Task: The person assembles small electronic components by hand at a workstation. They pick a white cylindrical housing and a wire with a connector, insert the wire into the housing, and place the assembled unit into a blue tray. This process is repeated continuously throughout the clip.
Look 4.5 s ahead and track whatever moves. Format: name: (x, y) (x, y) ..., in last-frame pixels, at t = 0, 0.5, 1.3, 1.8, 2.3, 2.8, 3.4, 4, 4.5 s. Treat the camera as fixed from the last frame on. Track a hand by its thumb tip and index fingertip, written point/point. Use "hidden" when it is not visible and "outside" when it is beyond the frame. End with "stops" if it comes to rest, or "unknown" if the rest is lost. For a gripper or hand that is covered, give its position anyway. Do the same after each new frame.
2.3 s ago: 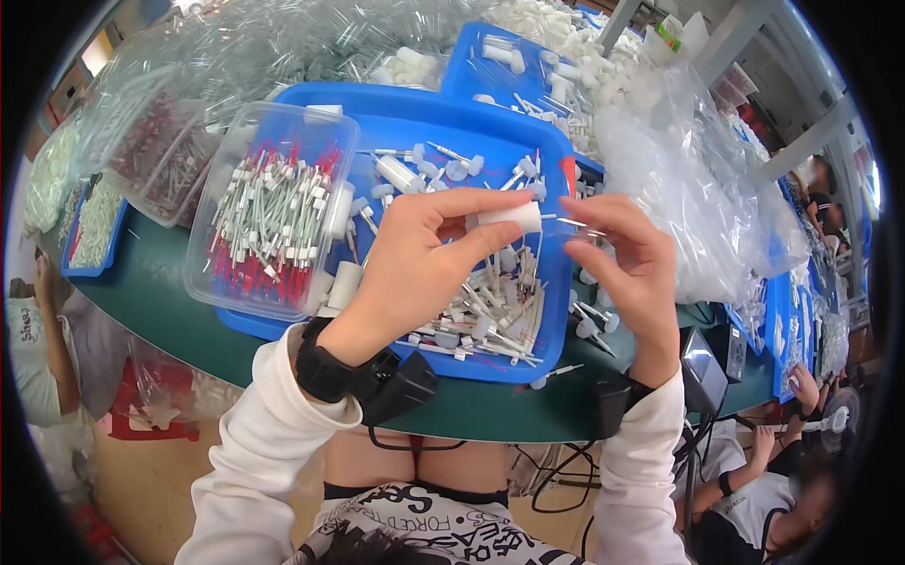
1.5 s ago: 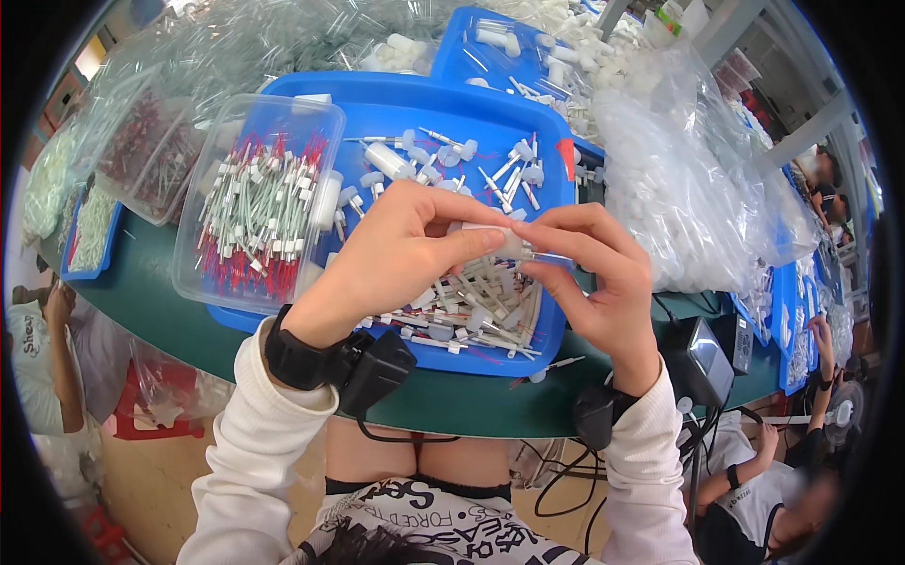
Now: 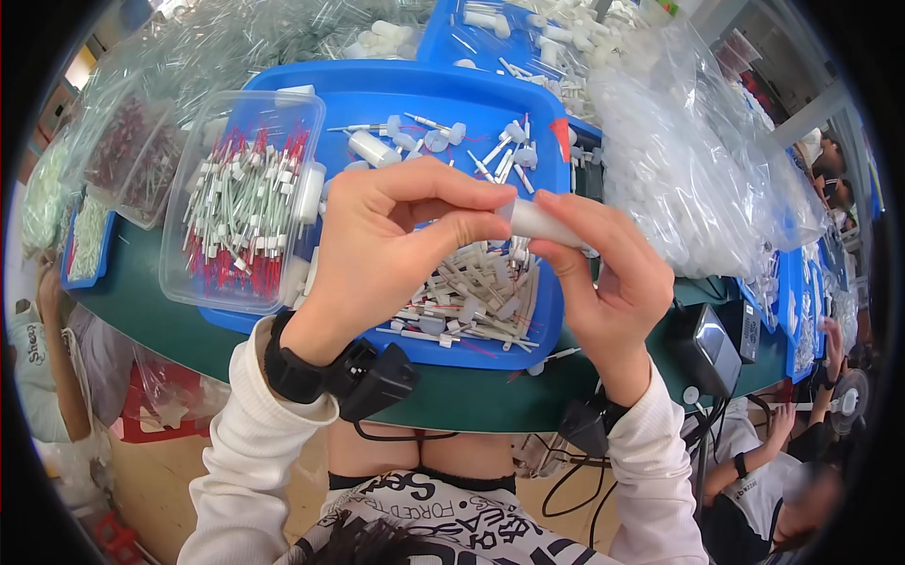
white cylindrical housing with capped wire stem: (540, 223) (545, 214) (552, 223) (554, 225) (550, 223) (580, 242) (593, 246) (594, 239) (541, 233)
clear plastic tube: (560, 230) (564, 220) (569, 229) (571, 230) (565, 229) (575, 257) (589, 258) (590, 250) (549, 243)
left hand: (490, 221)/(503, 188) (492, 221)/(506, 170) (492, 230)/(515, 192) (491, 240)/(508, 195) (503, 240)/(517, 152) (519, 251)/(541, 176) (522, 261)/(539, 210) (522, 262)/(539, 210) (515, 252)/(528, 196)
right hand: (540, 235)/(549, 198) (535, 228)/(555, 177) (539, 244)/(553, 201) (534, 252)/(548, 203) (541, 239)/(551, 188) (608, 190)/(578, 264) (616, 209)/(602, 276) (618, 199)/(606, 271) (595, 223)/(551, 180)

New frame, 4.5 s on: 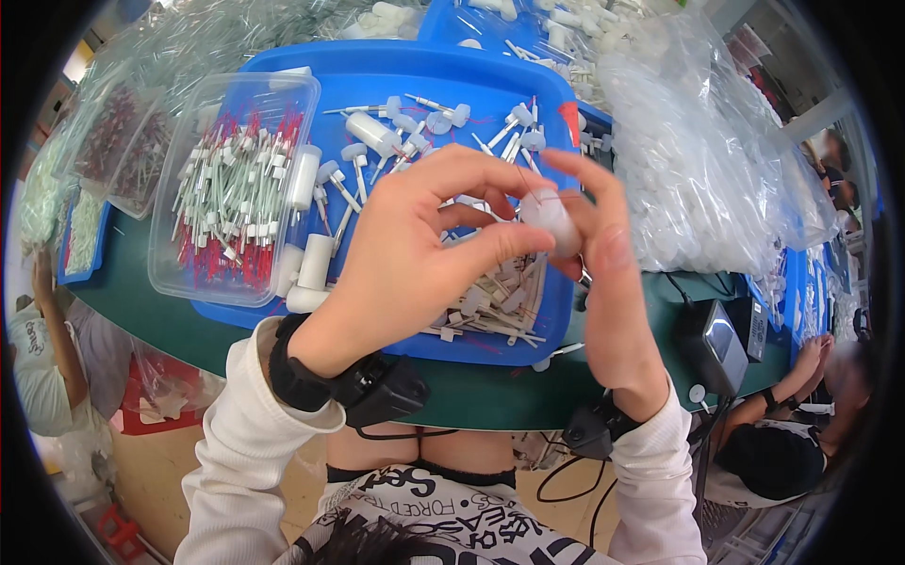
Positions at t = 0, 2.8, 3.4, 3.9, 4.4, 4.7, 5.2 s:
white cylindrical housing with capped wire stem: (550, 222) (587, 251) hidden hidden hidden hidden hidden
clear plastic tube: (559, 233) (587, 260) hidden hidden hidden hidden hidden
wire stem with translucent cap: hidden hidden hidden (443, 93) (381, 73) (387, 84) (416, 89)
right hand: (610, 213)/(560, 166) (570, 198)/(557, 247) (592, 81)/(581, 73) (548, 47)/(561, 30) (557, 45)/(565, 35) (540, 66)/(549, 59) (572, 31)/(576, 20)

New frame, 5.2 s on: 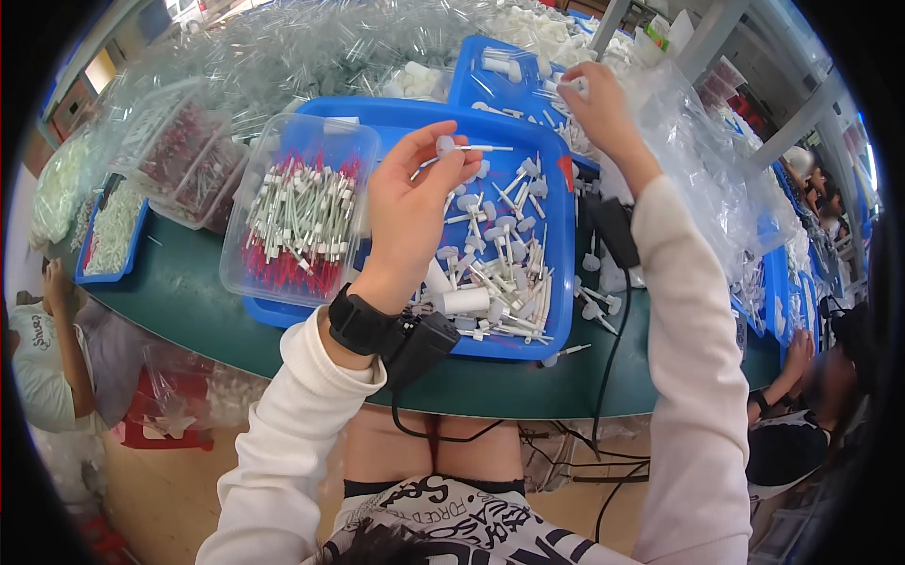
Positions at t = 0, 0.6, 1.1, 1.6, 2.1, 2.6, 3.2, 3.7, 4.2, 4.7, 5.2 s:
wire stem with translucent cap: (455, 147) (491, 161) (521, 197) (522, 192) (521, 194) (519, 212) (489, 165) (513, 201) (505, 201) (499, 208) (496, 213)
white cylindrical housing: (574, 88) (578, 199) (574, 208) (571, 202) (564, 207) (549, 219) (520, 162) (544, 194) (533, 206) (525, 214) (525, 220)
clear plastic tube: hidden hidden hidden hidden hidden hidden hidden (594, 203) (581, 217) (569, 225) (571, 234)
left hand: (460, 149)/(456, 127) (483, 162)/(492, 141) (515, 208)/(524, 178) (517, 200)/(521, 186) (516, 197)/(517, 188) (526, 213)/(529, 202) (508, 176)/(499, 144) (529, 216)/(521, 188) (533, 208)/(520, 193) (523, 209)/(512, 200) (522, 217)/(512, 207)
right hand: (568, 92)/(571, 82) (583, 200)/(576, 178) (578, 214)/(575, 197) (571, 226)/(565, 198) (565, 222)/(563, 195) (549, 235)/(549, 205) (554, 225)/(554, 192) (578, 217)/(589, 181) (561, 231)/(565, 197) (550, 243)/(557, 205) (549, 247)/(558, 209)

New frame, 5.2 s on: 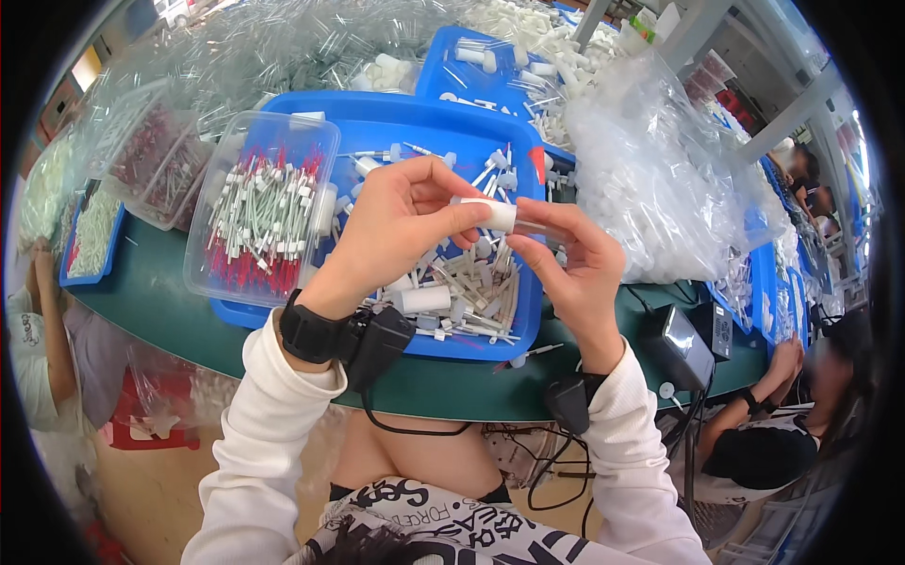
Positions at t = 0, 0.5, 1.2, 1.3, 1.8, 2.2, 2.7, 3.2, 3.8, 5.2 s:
wire stem with translucent cap: (457, 208) (457, 217) (495, 226) (492, 226) (507, 218) (506, 237) (515, 236) (521, 232) (513, 235) (531, 219)
white cylindrical housing: (489, 215) (489, 226) (525, 234) (522, 236) (539, 235) (536, 244) (544, 249) (547, 248) (544, 246) (538, 232)
clear plastic tube: (539, 229) (528, 234) (536, 237) (534, 241) (550, 243) (545, 249) (552, 254) (556, 255) (554, 252) (541, 239)
left hand: (484, 211)/(475, 200) (482, 223)/(482, 211) (480, 231)/(491, 208) (481, 235)/(492, 212) (492, 236)/(506, 201) (491, 253)/(504, 224) (504, 252)/(515, 220) (502, 254)/(521, 220) (506, 258)/(514, 213) (513, 243)/(512, 164)
right hand: (515, 242)/(525, 203) (503, 248)/(516, 204) (519, 249)/(523, 214) (516, 256)/(522, 220) (529, 250)/(538, 208) (522, 255)/(525, 232) (520, 260)/(535, 221) (522, 255)/(542, 216) (527, 261)/(540, 226) (536, 246)/(530, 210)

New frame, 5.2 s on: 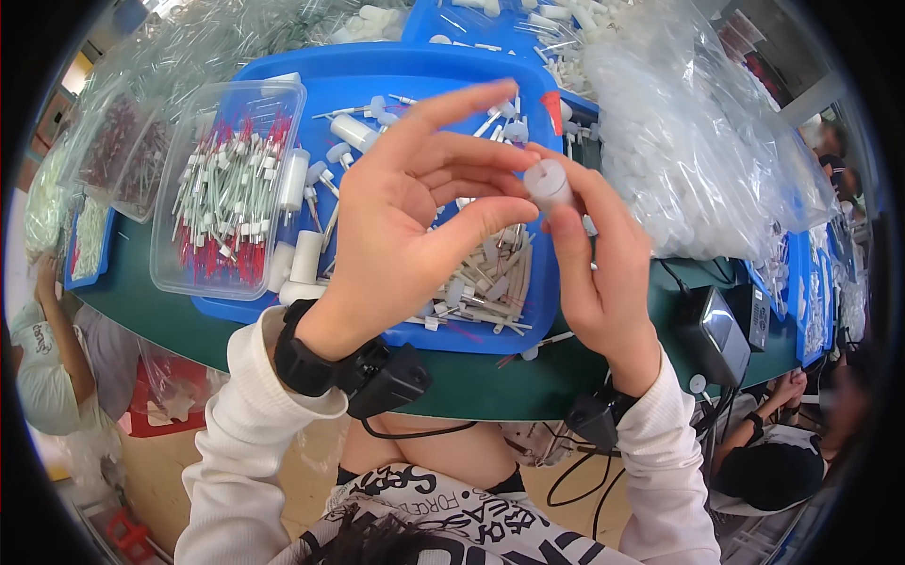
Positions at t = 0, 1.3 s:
wire stem with translucent cap: (544, 178) (596, 200)
white cylindrical housing: (553, 195) (592, 240)
clear plastic tube: (557, 203) (590, 256)
left hand: (519, 210)/(513, 105) (515, 206)/(523, 155)
right hand: (551, 213)/(543, 166) (632, 166)/(556, 216)

